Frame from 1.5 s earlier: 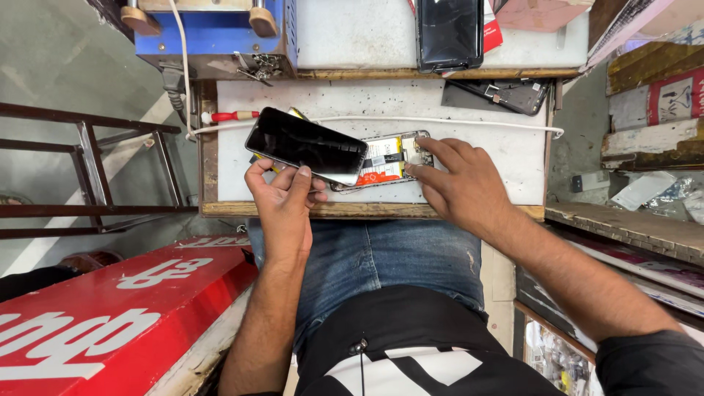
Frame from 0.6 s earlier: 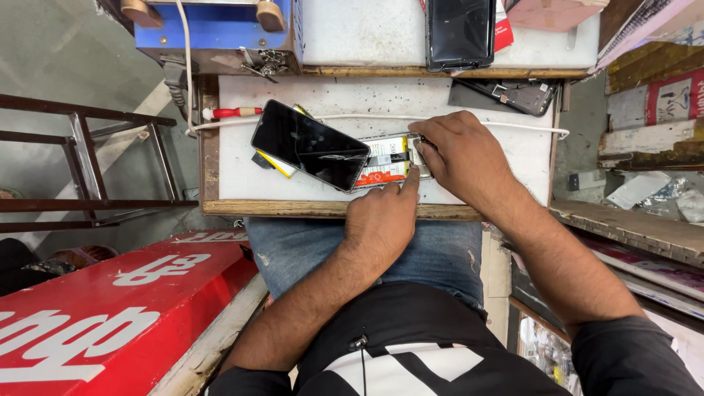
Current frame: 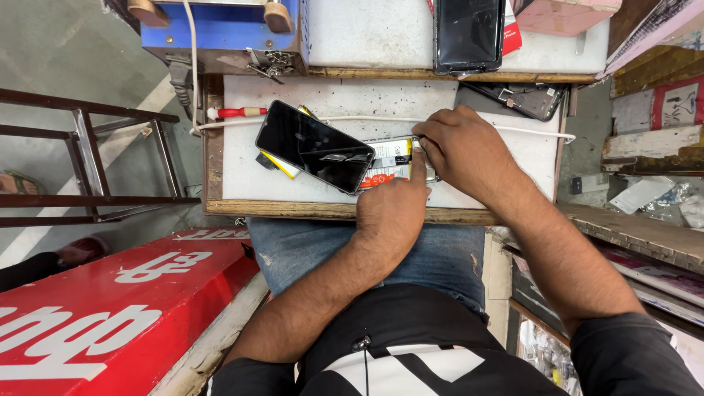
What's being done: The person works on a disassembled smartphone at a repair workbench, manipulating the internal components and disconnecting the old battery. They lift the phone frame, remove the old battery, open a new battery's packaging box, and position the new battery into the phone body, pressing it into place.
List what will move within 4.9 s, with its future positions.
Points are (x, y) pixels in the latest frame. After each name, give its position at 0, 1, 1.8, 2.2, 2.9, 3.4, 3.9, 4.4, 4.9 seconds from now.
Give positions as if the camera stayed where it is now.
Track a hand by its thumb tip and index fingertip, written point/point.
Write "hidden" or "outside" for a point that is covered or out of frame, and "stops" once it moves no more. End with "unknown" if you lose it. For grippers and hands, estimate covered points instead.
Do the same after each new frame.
right hand: (424, 145)/(420, 132) (416, 138)/(402, 137) stops

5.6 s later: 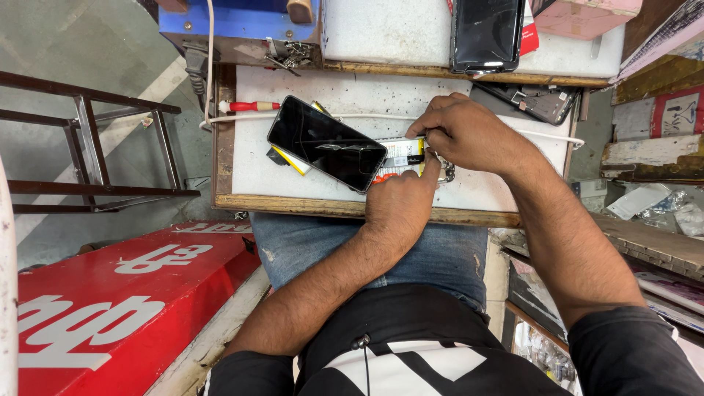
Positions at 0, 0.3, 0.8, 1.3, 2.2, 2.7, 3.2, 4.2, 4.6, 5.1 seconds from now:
left hand: (433, 186)/(430, 161) (433, 187)/(428, 166) (427, 186)/(430, 163) (425, 187)/(430, 160) (421, 188)/(429, 153) (417, 236)/(411, 222) (383, 260)/(374, 255) (439, 188)/(437, 164) (440, 189)/(430, 168) (443, 186)/(429, 170)
right hand: (433, 135)/(412, 137) (432, 136)/(413, 138) (432, 136)/(412, 138) (432, 137)/(412, 139) (439, 150)/(425, 128) (441, 164)/(439, 137) (441, 157)/(435, 141) (455, 163)/(452, 135) (461, 152)/(459, 136) (464, 142)/(461, 134)

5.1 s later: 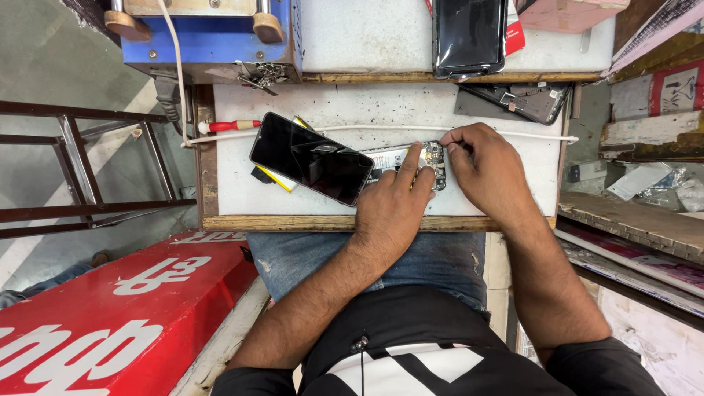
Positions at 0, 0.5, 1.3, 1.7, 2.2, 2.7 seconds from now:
left hand: (434, 195)/(419, 179) (434, 194)/(419, 180) (431, 197)/(427, 161) stops

